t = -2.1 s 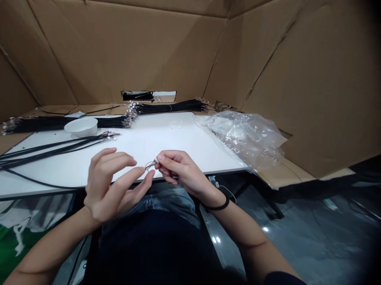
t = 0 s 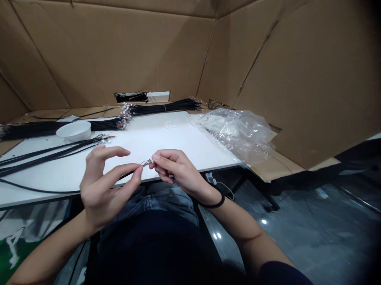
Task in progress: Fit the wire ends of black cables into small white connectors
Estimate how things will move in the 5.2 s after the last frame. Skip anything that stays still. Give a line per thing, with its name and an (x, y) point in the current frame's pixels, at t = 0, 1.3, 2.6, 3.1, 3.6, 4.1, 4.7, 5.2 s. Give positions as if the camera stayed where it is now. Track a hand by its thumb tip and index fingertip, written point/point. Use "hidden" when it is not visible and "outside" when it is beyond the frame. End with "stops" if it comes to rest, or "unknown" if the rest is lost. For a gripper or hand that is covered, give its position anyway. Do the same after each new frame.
small white connector: (151, 160) (147, 165) (150, 163) (149, 167) (148, 166) (149, 164) (148, 165) (145, 165)
left hand: (136, 167)/(142, 168) (140, 167)/(141, 173) (139, 172)/(144, 169) (136, 177)/(148, 174) (137, 176)/(148, 171) (141, 172)/(146, 168) (140, 171)/(146, 171) (140, 169)/(142, 173)
right hand: (151, 155)/(151, 169) (145, 161)/(147, 174) (148, 156)/(150, 172) (146, 161)/(150, 176) (144, 163)/(150, 176) (146, 158)/(150, 173) (145, 160)/(149, 173) (143, 164)/(146, 175)

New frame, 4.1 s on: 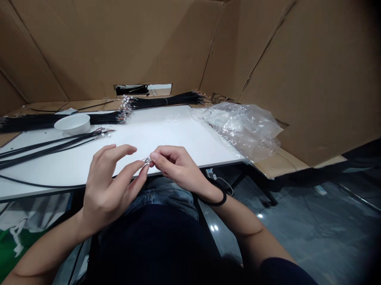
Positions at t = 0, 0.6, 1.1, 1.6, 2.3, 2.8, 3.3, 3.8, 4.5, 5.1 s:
small white connector: (150, 159) (149, 160) (146, 160) (149, 159) (149, 160) (148, 163) (147, 166) (146, 168) (145, 169) (149, 161)
left hand: (141, 167)/(147, 163) (140, 166)/(147, 167) (141, 165)/(142, 168) (141, 167)/(149, 165) (140, 169)/(147, 165) (141, 172)/(148, 171) (143, 172)/(145, 175) (142, 173)/(143, 177) (141, 173)/(141, 177) (137, 168)/(147, 166)
right hand: (146, 153)/(151, 169) (146, 155)/(150, 169) (144, 160)/(146, 170) (146, 153)/(153, 169) (148, 154)/(153, 169) (146, 157)/(153, 172) (145, 160)/(152, 174) (143, 167)/(151, 176) (143, 168)/(150, 177) (145, 159)/(152, 172)

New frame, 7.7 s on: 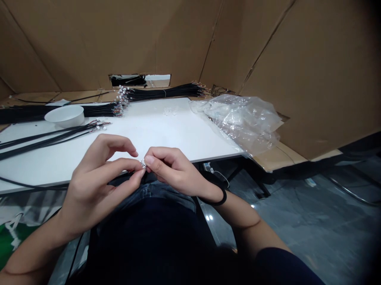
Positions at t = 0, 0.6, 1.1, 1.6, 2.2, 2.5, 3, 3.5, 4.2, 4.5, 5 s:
black cable with coloured wire ends: (57, 188) (57, 188) (48, 188) (42, 188) (41, 191) (42, 192) (40, 192) (41, 193) (39, 193) (36, 193) (39, 191)
small white connector: (145, 163) (144, 165) (146, 162) (151, 150) (148, 154) (144, 156) (147, 153) (145, 154) (143, 155) (146, 156) (143, 159)
left hand: (138, 169)/(145, 169) (139, 169)/(141, 168) (144, 167)/(142, 177) (136, 159)/(139, 160) (134, 160)/(141, 159) (138, 160)/(141, 160) (136, 159)/(140, 160) (137, 159)/(142, 159) (135, 159)/(139, 159) (137, 160)/(143, 160) (137, 160)/(143, 162)
right hand: (140, 160)/(151, 173) (140, 164)/(150, 176) (143, 160)/(153, 173) (148, 144)/(156, 161) (144, 150)/(152, 166) (141, 151)/(150, 167) (144, 148)/(153, 166) (142, 150)/(152, 166) (140, 150)/(146, 166) (143, 150)/(150, 168) (136, 157)/(148, 169)

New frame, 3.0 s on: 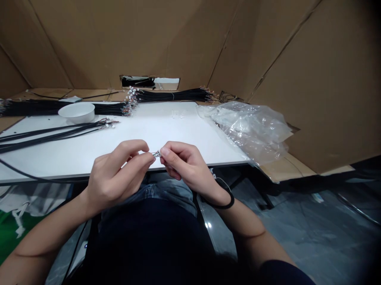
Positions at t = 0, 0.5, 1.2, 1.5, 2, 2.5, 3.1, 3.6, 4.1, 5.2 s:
small white connector: (160, 153) (158, 153) (156, 154) (158, 155) (155, 158) (160, 161) (160, 165) (161, 168) (159, 167) (157, 166)
left hand: (147, 158)/(151, 159) (148, 158)/(153, 158) (146, 157)/(152, 157) (148, 159)/(154, 160) (149, 159)/(155, 161) (152, 164)/(153, 167) (151, 168)/(150, 173) (149, 172)/(147, 180) (147, 171)/(149, 175) (147, 166)/(154, 170)
right hand: (159, 147)/(163, 166) (156, 149)/(162, 166) (155, 149)/(157, 165) (157, 149)/(160, 167) (150, 155)/(158, 169) (160, 155)/(166, 175) (160, 160)/(164, 176) (160, 164)/(165, 181) (158, 163)/(163, 180) (151, 170)/(162, 181)

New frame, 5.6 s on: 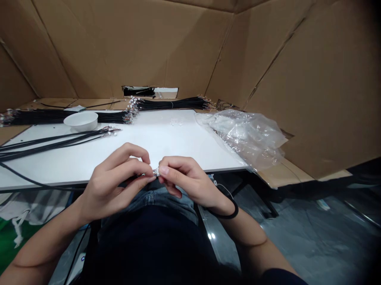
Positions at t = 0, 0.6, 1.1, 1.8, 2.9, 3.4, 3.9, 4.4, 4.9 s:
black cable with coloured wire ends: (60, 188) (60, 187) (59, 186) (63, 177) (66, 181) (67, 184) (68, 186) (66, 184) (70, 171)
small white connector: (158, 171) (162, 178) (162, 178) (164, 176) (165, 187) (166, 189) (168, 187) (172, 180) (174, 170)
left hand: (147, 172)/(151, 176) (156, 182)/(153, 187) (157, 181)/(153, 191) (158, 179)/(159, 185) (158, 188)/(154, 200) (161, 189)/(150, 202) (161, 192)/(156, 202) (155, 193)/(156, 192) (114, 171)/(110, 174)
right hand: (156, 167)/(163, 183) (159, 174)/(169, 191) (158, 175)/(169, 190) (160, 176)/(169, 187) (163, 189)/(173, 201) (165, 199)/(181, 202) (161, 196)/(189, 197) (165, 185)/(191, 191) (170, 175)/(194, 185)

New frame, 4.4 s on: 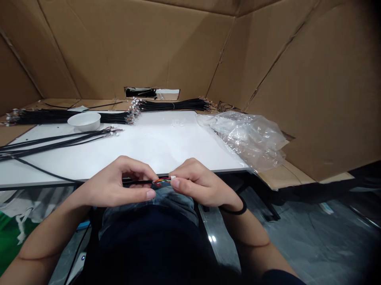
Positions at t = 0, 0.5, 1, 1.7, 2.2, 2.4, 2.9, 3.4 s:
black cable with coloured wire ends: (71, 180) (75, 168) (79, 168) (75, 170) stops
small white connector: (173, 179) (175, 169) (170, 172) (173, 181) stops
left hand: (156, 191)/(157, 190) (117, 170)/(113, 172) (104, 170)/(102, 174) (99, 171)/(99, 178) (100, 173)/(99, 180) stops
right hand: (167, 183)/(191, 189) (172, 173)/(194, 184) (168, 173)/(185, 192) (170, 182)/(186, 202) (169, 183)/(184, 201) (169, 181)/(183, 201) (169, 182)/(184, 201) (169, 174)/(181, 200)

